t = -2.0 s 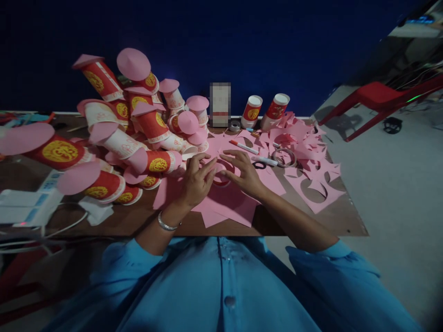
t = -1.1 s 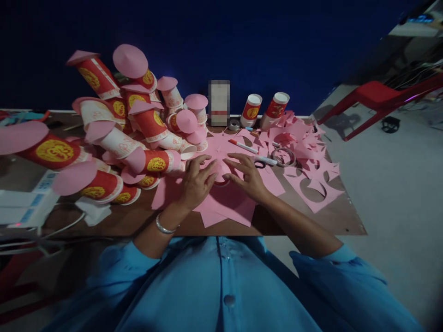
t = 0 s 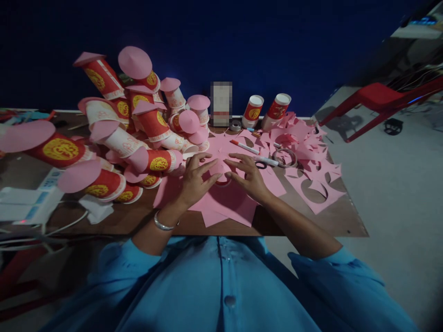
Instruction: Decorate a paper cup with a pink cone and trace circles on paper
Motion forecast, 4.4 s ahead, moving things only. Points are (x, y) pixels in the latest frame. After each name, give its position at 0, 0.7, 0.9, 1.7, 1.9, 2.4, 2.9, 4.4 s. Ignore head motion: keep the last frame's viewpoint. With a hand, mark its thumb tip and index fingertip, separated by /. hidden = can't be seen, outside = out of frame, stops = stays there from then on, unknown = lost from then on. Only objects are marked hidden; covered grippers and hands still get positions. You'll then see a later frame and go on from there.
left hand: (219, 174)/(218, 160) (219, 182)/(208, 155) (219, 181)/(211, 158) (207, 162)/(211, 154) (213, 162)/(215, 156) (219, 156)/(215, 154) (219, 170)/(214, 157) (221, 176)/(221, 158)
right hand: (225, 173)/(222, 161) (208, 175)/(206, 151) (208, 173)/(202, 161) (235, 157)/(231, 146) (229, 159)/(227, 150) (224, 153)/(225, 147) (223, 171)/(227, 151) (224, 174)/(219, 156)

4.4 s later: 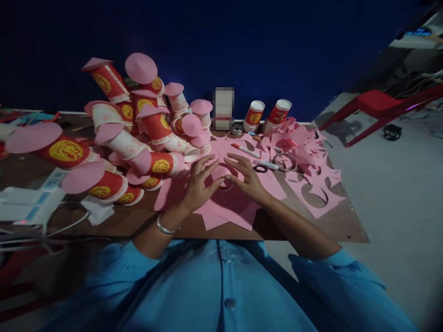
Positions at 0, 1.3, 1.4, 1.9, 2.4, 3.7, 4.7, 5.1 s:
red paper cup with pink cone top: (222, 176) (222, 177) (221, 176) (222, 176) (220, 175) (201, 183) (199, 186) (201, 181)
left hand: (222, 179)/(222, 161) (216, 166)/(214, 159) (217, 165)/(215, 158) (216, 164)/(216, 158) (216, 176)/(212, 161) (210, 192)/(195, 175) (206, 195)/(192, 174) (209, 190)/(195, 173)
right hand: (225, 177)/(221, 159) (220, 177)/(219, 157) (220, 177)/(219, 158) (223, 177)/(223, 155) (222, 185)/(229, 156) (239, 177)/(238, 167) (234, 185)/(226, 181) (228, 189)/(220, 181)

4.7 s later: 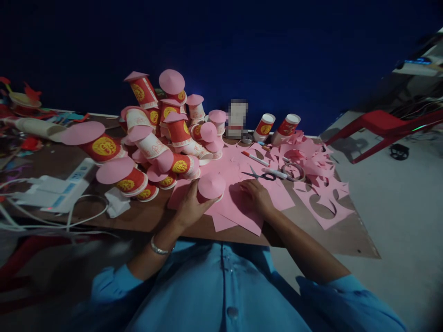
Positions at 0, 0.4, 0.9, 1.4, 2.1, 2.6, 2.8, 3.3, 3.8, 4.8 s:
red paper cup with pink cone top: (211, 187) (214, 183) (215, 181) (225, 178) (225, 177) (227, 176) (227, 174) (228, 173) (234, 170) (235, 172)
left hand: (218, 197)/(205, 176) (221, 192)/(208, 175) (219, 191)/(209, 174) (199, 196)/(193, 184) (190, 187)/(172, 169) (189, 184)/(173, 166) (188, 187)/(173, 170) (201, 192)/(202, 185) (219, 150)/(224, 157) (198, 108)/(199, 112)
right hand: (243, 190)/(236, 185) (238, 193)/(230, 184) (216, 195)/(218, 175) (222, 190)/(226, 175) (222, 190)/(227, 177) (223, 189)/(227, 173) (224, 188)/(227, 171) (225, 186)/(229, 169) (229, 184)/(235, 167) (231, 185)/(235, 170)

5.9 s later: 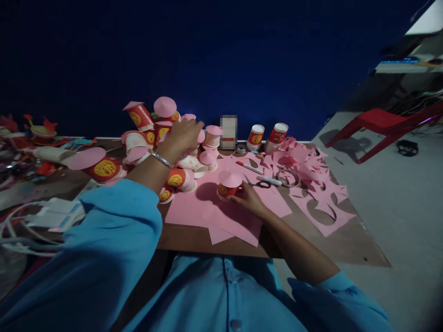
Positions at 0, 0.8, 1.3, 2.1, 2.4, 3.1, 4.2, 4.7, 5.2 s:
red paper cup with pink cone top: (229, 184) (229, 184) (229, 185) (227, 185) (227, 186) (227, 185) (217, 119) (202, 116) (198, 118)
red paper cup with pink cone top: (196, 136) (192, 138) (192, 138) (185, 136) stops
white paper cup with pink cone top: (213, 136) (213, 136) (213, 136) (212, 140) (209, 140) (210, 143) (204, 140) stops
left hand: (199, 143)/(204, 127) (188, 128)/(191, 127) (188, 129)/(193, 130) (216, 136)/(220, 133) (208, 130)/(211, 130) (216, 134)/(217, 128) (237, 224)/(238, 224) (235, 213)/(237, 212) unknown
right hand: (226, 197)/(229, 185) (227, 198)/(229, 187) (227, 198)/(229, 187) (226, 199)/(228, 186) (227, 200)/(228, 186) (226, 199)/(229, 187) (210, 136)/(218, 122) (199, 127)/(206, 115) (196, 131)/(204, 118)

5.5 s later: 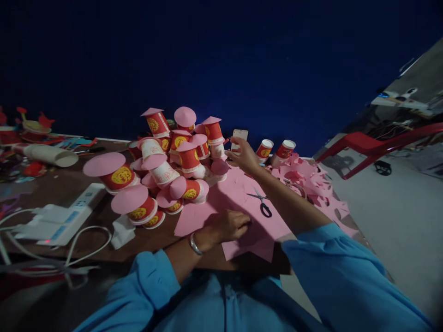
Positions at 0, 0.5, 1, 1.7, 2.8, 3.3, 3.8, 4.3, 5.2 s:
pink paper sheet with circular cutouts: (247, 208) (247, 208) (247, 208) (247, 208) (247, 208) (247, 208) (247, 208) (248, 226) (246, 225)
left hand: (245, 225)/(247, 225) (250, 222)/(249, 222) (247, 217)/(246, 218) (235, 202)/(238, 203) (235, 207)/(235, 202) (236, 211)/(235, 206) (238, 215)/(236, 210) (235, 212)/(235, 211) (238, 204)/(237, 196)
right hand: (224, 152)/(227, 139) (248, 196)/(245, 191) (247, 197)/(242, 192) (255, 192)/(253, 186) (261, 190)/(259, 189) (259, 191)/(255, 189) stops

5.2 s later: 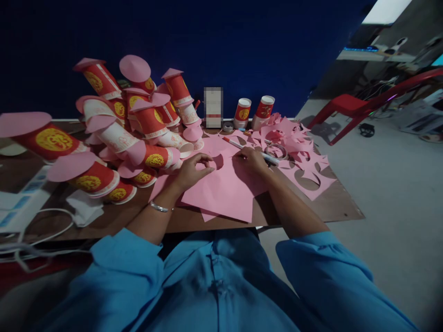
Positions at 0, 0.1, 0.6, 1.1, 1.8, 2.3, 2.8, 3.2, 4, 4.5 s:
pink paper sheet with circular cutouts: (223, 188) (224, 188) (224, 191) (230, 193) (227, 176) (208, 203) (183, 218) (183, 220) (230, 171) (229, 177)
white marker with red cap: (234, 143) (234, 143) (234, 143) (234, 143) (234, 143) (220, 145) (246, 142) (249, 145) hidden hidden
left hand: (213, 168)/(211, 161) (212, 168)/(211, 158) (211, 164)/(209, 162) (214, 172)/(215, 170) (208, 165)/(203, 165) (183, 191)/(179, 192) (160, 210)/(155, 208) (161, 212)/(155, 210) (209, 159)/(207, 155) (207, 174)/(208, 161)
right hand: (235, 157)/(233, 157) (237, 155)/(235, 155) (236, 155)/(235, 156) (238, 156)/(234, 155) (255, 113)/(250, 110) (223, 163)/(214, 160) (243, 160)/(235, 153) (247, 162)/(241, 162) (252, 160)/(251, 141) (250, 154)/(243, 146)

